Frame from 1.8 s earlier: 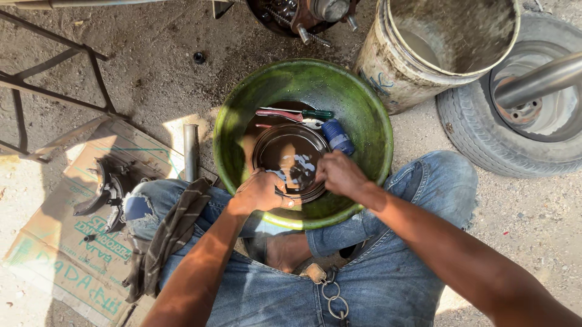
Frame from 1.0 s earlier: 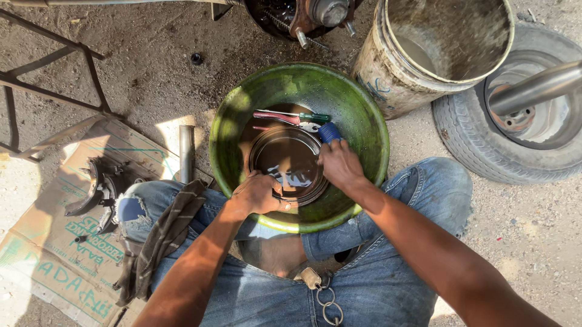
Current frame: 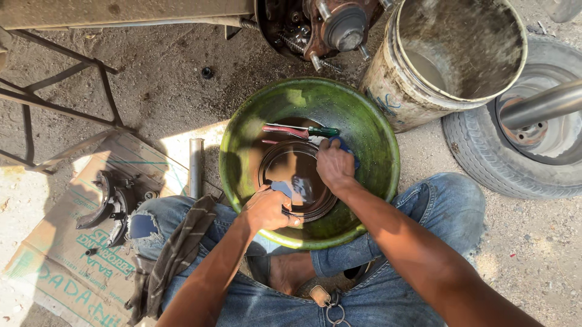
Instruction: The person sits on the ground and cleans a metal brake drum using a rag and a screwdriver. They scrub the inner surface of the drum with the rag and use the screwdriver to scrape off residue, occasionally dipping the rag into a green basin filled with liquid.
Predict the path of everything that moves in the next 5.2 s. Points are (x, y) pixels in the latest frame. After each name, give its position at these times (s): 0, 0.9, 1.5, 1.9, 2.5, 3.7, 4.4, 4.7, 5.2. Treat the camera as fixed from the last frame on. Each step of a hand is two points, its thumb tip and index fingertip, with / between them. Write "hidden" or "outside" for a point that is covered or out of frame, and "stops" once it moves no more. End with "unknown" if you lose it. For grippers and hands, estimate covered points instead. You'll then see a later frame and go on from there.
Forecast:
small dark wet rag: (286, 211) (284, 201) hidden hidden (252, 172) stops
left hand: (299, 225)/(285, 212) (292, 207)/(280, 198) (273, 186)/(263, 160) (273, 193)/(259, 160) (257, 186)/(246, 158) (253, 176)/(253, 161) stops
right hand: (324, 155)/(328, 147) (286, 178)/(287, 155) (287, 162)/(275, 150) (281, 162)/(275, 153) (273, 173)/(264, 167) (271, 188)/(269, 185) (277, 200)/(271, 196) (281, 197)/(273, 194) (295, 208)/(286, 206)

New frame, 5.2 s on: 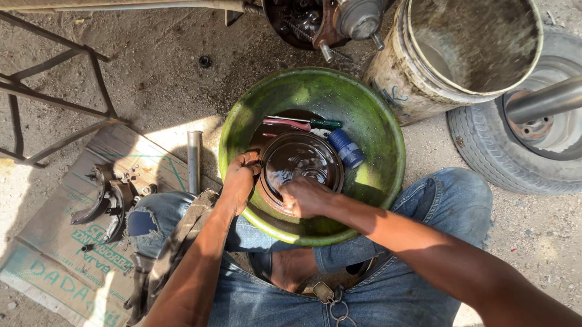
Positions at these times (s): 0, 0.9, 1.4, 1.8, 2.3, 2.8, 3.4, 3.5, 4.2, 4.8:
small dark wet rag: (254, 166) (265, 174) (261, 168) (262, 170) (259, 166) (255, 164) (259, 169) stops
left hand: (258, 166)/(259, 153) (270, 178)/(253, 147) (261, 182)/(251, 178) (260, 180)/(252, 177) (260, 174)/(253, 166) (266, 173)/(256, 171) (267, 179)/(254, 160) (267, 178)/(256, 160) (262, 181)/(255, 165) (263, 179)/(255, 175)
right hand: (297, 202)/(288, 199) (308, 195)/(294, 189) (287, 197)/(278, 187) (288, 197)/(286, 197) (294, 201)/(284, 196) (334, 191)/(324, 191) (345, 183)/(328, 186) (339, 183)/(332, 185) (329, 158)/(335, 149) (332, 155)/(332, 146)

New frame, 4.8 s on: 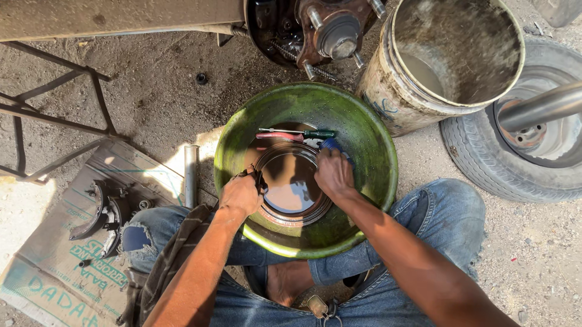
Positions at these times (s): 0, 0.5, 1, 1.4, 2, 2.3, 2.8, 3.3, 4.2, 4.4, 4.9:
round metal brake drum: (293, 183) (293, 185) (294, 185) (297, 186) (297, 190) (293, 200) (281, 207) (283, 206) (286, 195) stops
green-handled screwdriver: (307, 134) (307, 134) (307, 134) (307, 134) (307, 134) (307, 134) (307, 134) (305, 138) (313, 149) (308, 145) (287, 143)
small dark wet rag: (258, 181) (254, 182) (254, 179) (263, 182) (266, 182) (266, 187) (258, 192) (257, 189) hidden hidden hidden
left hand: (259, 194)/(251, 189) (260, 191)/(249, 183) (263, 190)/(254, 182) (263, 195)/(255, 184) (268, 194)/(255, 187) (266, 197)/(248, 185) (254, 202)/(235, 192) (260, 207)/(239, 193) (239, 160)/(262, 160) (231, 161)/(259, 162) (233, 162)/(256, 160)
right hand: (327, 167)/(327, 159) (331, 169)/(331, 164) (335, 180)/(335, 175) (332, 181)/(340, 172) (334, 197)/(337, 194) (319, 229)/(327, 227) (291, 228)/(292, 232) (324, 151)/(323, 145) (317, 155)/(322, 144) (308, 152)/(312, 137) (265, 135)/(280, 140)

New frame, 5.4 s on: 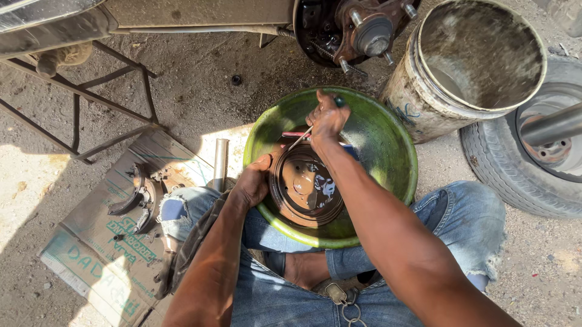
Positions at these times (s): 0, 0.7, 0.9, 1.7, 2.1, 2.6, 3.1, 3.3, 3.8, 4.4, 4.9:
green-handled screwdriver: (318, 122) (305, 127) (302, 136) (307, 146) (312, 152) (319, 197) (309, 173) (335, 214) (305, 222) (304, 165) (314, 182)
left hand: (270, 154)/(285, 151) (272, 155)/(286, 150) (268, 153)/(281, 151) (271, 155)/(282, 151) (272, 156)/(281, 155) (276, 162)/(278, 155) (275, 160)/(277, 153) (275, 161)/(278, 153) (277, 164)/(277, 155) (278, 162)/(278, 156) (281, 176)/(290, 158)
right hand: (319, 90)/(326, 104) (295, 114)/(304, 115) (289, 148)/(297, 137) (287, 164)/(295, 160) (292, 160)/(297, 158) (291, 194)/(305, 195) (282, 173)/(295, 174) (302, 216)/(316, 216) (281, 204)/(291, 200) (278, 158)/(286, 182) (283, 166)/(286, 187)

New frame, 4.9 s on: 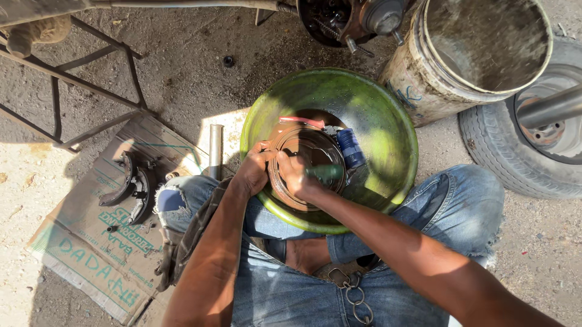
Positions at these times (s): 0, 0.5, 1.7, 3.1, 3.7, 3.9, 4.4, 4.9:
round metal brake drum: (306, 168) (307, 165) (307, 164) (313, 165) (310, 165) (316, 169) (324, 168) (323, 167)
green-handled screwdriver: (313, 171) (327, 187) (363, 180) (363, 173) (358, 179) (368, 167) (361, 184) (362, 173)
small dark wet rag: hidden hidden hidden (327, 180) (326, 182) (327, 200) (324, 183) (326, 183)
left hand: (279, 166)/(287, 147) (274, 149)/(274, 142) (277, 164)/(271, 144) (335, 203)/(326, 185) (335, 202)/(332, 191) (328, 210)/(321, 202) (336, 213)/(325, 201) (338, 213)/(326, 197)
right hand: (281, 155)/(284, 176) (286, 177)/(295, 191) (327, 179)/(337, 197) (338, 168)/(346, 187) (335, 175)/(345, 188) (341, 171)/(348, 189) (342, 176)/(351, 185) (343, 177)/(351, 191)

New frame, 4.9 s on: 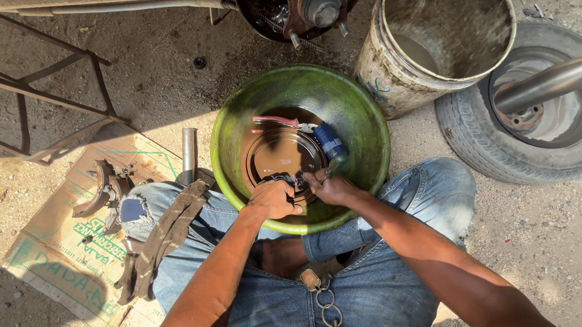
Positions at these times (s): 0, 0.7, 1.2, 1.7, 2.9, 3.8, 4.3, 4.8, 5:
green-handled screwdriver: (328, 171) (343, 161) (345, 166) (354, 152) (345, 149) (338, 174) (325, 180) (341, 166) (335, 156)
left hand: (300, 213)/(291, 198) (310, 205)/(297, 186) (310, 205)/(295, 189) (310, 204)/(292, 189) (306, 205)/(294, 184) (301, 205)/(289, 198) (305, 206)/(290, 195) (300, 207)/(285, 192) (319, 210)/(298, 199)
right hand: (309, 176)/(319, 190) (326, 157)/(322, 173) (328, 163)/(331, 176) (326, 164)/(331, 175) (321, 160)/(330, 179) (317, 182)/(330, 189) (310, 177)/(324, 190) (317, 174)/(330, 186) (318, 170)/(329, 182)

